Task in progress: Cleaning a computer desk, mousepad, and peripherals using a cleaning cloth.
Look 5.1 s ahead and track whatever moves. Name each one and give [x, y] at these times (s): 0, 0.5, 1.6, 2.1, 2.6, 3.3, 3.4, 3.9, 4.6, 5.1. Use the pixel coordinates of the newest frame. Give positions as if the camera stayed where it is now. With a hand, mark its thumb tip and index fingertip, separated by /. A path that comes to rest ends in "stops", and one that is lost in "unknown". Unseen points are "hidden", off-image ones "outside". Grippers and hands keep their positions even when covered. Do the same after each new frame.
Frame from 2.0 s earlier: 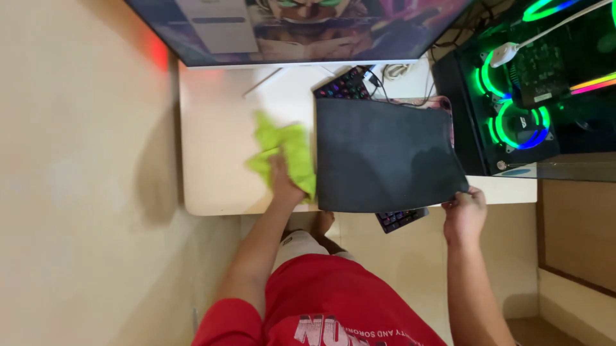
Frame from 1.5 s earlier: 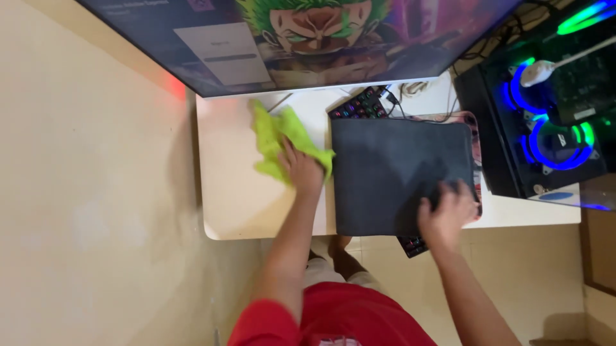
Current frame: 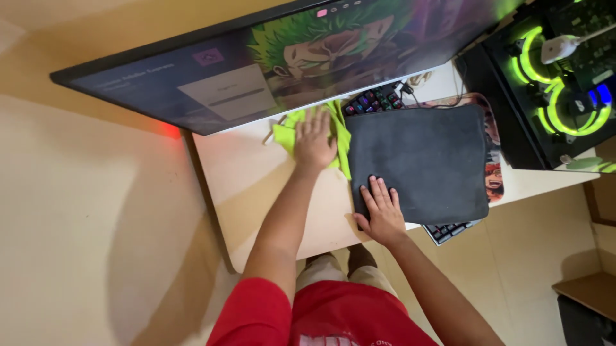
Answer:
lime green cleaning cloth: [310, 136] [282, 200] [250, 179] [236, 133] [224, 146] [267, 142] [268, 142] [232, 191] [313, 162] [321, 167]
left hand: [335, 146]/[331, 119] [307, 212]/[287, 192] [277, 191]/[264, 165] [229, 114]/[199, 93] [258, 134]/[243, 120] [283, 137]/[281, 120] [284, 136]/[284, 118] [256, 191]/[227, 183] [342, 183]/[338, 163] [347, 185]/[348, 162]

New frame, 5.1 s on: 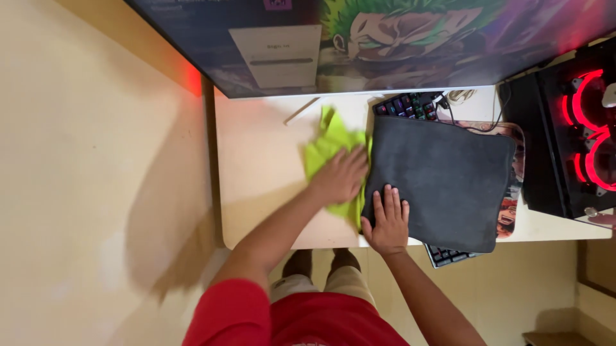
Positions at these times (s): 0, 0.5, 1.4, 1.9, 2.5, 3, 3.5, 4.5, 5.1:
lime green cleaning cloth: [337, 161] [281, 195] [278, 208] [294, 165] [251, 205] [329, 211] [266, 191] [473, 306] outside
left hand: [359, 186]/[365, 163] [303, 203]/[289, 181] [305, 211]/[294, 196] [298, 177]/[302, 153] [267, 210]/[246, 194] [353, 238]/[347, 224] [283, 185]/[257, 173] [480, 313]/[489, 298] outside
right hand: [363, 217]/[378, 191] [363, 214]/[377, 191] [367, 211]/[378, 189] [369, 214]/[380, 191] [368, 211]/[380, 188] [388, 251]/[392, 227] [373, 254]/[376, 234] [486, 319]/[480, 298] outside

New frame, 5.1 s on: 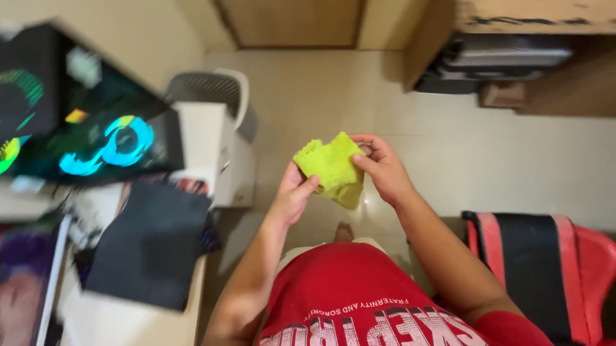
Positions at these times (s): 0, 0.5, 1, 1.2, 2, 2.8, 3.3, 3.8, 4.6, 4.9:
lime green cleaning cloth: [333, 169] [428, 129] [479, 55] [497, 15] outside [492, 10] [492, 10] [497, 3] outside outside
left hand: [318, 178]/[313, 150] [443, 119]/[446, 100] [503, 21]/outside outside [490, 2]/outside outside outside [477, 12]/[471, 14] outside outside
right hand: [353, 157]/[352, 146] [487, 117]/[490, 118] [523, 27]/[518, 19] outside [575, 11]/[567, 4] outside outside outside outside outside

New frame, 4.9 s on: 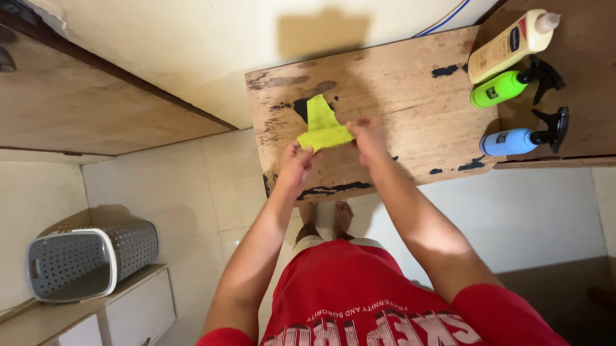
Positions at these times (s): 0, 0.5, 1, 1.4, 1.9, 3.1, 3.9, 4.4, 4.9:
lime green cleaning cloth: [323, 127] [345, 166] [345, 169] [344, 148] [342, 150] [444, 55] stops
blue spray bottle: [513, 141] [513, 141] [513, 141] [513, 141] [513, 141] [513, 141] [512, 130] [508, 116] [502, 120]
left hand: [310, 150]/[308, 141] [336, 209]/[335, 204] [331, 208]/[326, 207] [320, 143]/[319, 142] [324, 165]/[318, 159] [342, 167]/[343, 165] [344, 177]/[344, 176] [335, 179]/[335, 178] [338, 180]/[338, 180]
right hand: [349, 125]/[354, 120] [371, 191]/[375, 191] [373, 202]/[377, 202] [372, 128]/[375, 129] [359, 159]/[366, 159] [455, 80]/[459, 80] [487, 129]/[521, 134] [485, 124]/[522, 115] [432, 146]/[452, 142]

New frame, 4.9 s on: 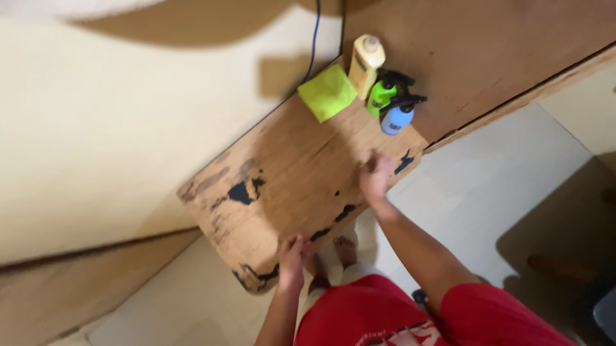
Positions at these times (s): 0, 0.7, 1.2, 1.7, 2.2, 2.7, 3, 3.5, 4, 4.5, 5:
left hand: [298, 236]/[300, 234] [245, 339]/[249, 334] outside outside outside outside outside outside outside outside outside
right hand: [362, 162]/[375, 151] [255, 305]/[252, 295] outside outside outside outside outside outside outside outside outside

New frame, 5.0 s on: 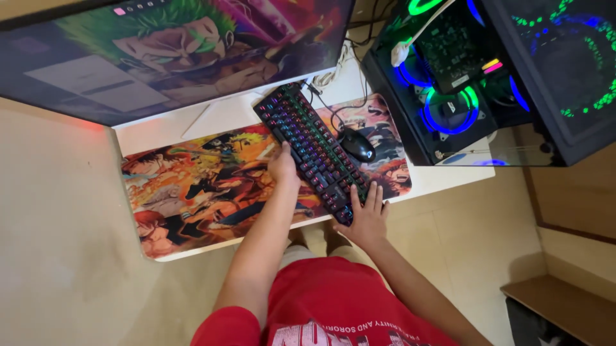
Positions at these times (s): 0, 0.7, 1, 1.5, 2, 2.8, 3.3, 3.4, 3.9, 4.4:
black backlit keyboard: [316, 152] [257, 192] [223, 201] [225, 191] [229, 187] [226, 183] [231, 184] [231, 184] [228, 191] [228, 191]
black wired mouse: [357, 145] [357, 145] [357, 145] [357, 145] [348, 157] [340, 152] [345, 155] stops
left hand: [284, 142]/[288, 142] [224, 202]/[232, 199] [201, 218]/[210, 215] [201, 211]/[208, 208] [234, 209]/[238, 208] [204, 216]/[210, 215] [157, 223]/[146, 220] [159, 224]/[148, 219] [256, 233]/[247, 224] [334, 257]/[334, 245]
right hand: [333, 226]/[355, 183] [319, 227]/[301, 188] [285, 216]/[256, 180] [302, 192]/[282, 157] [336, 171]/[356, 145] [323, 166]/[344, 144] [303, 187]/[312, 170] [303, 189]/[311, 171] [311, 206]/[321, 192] [391, 277]/[397, 273]

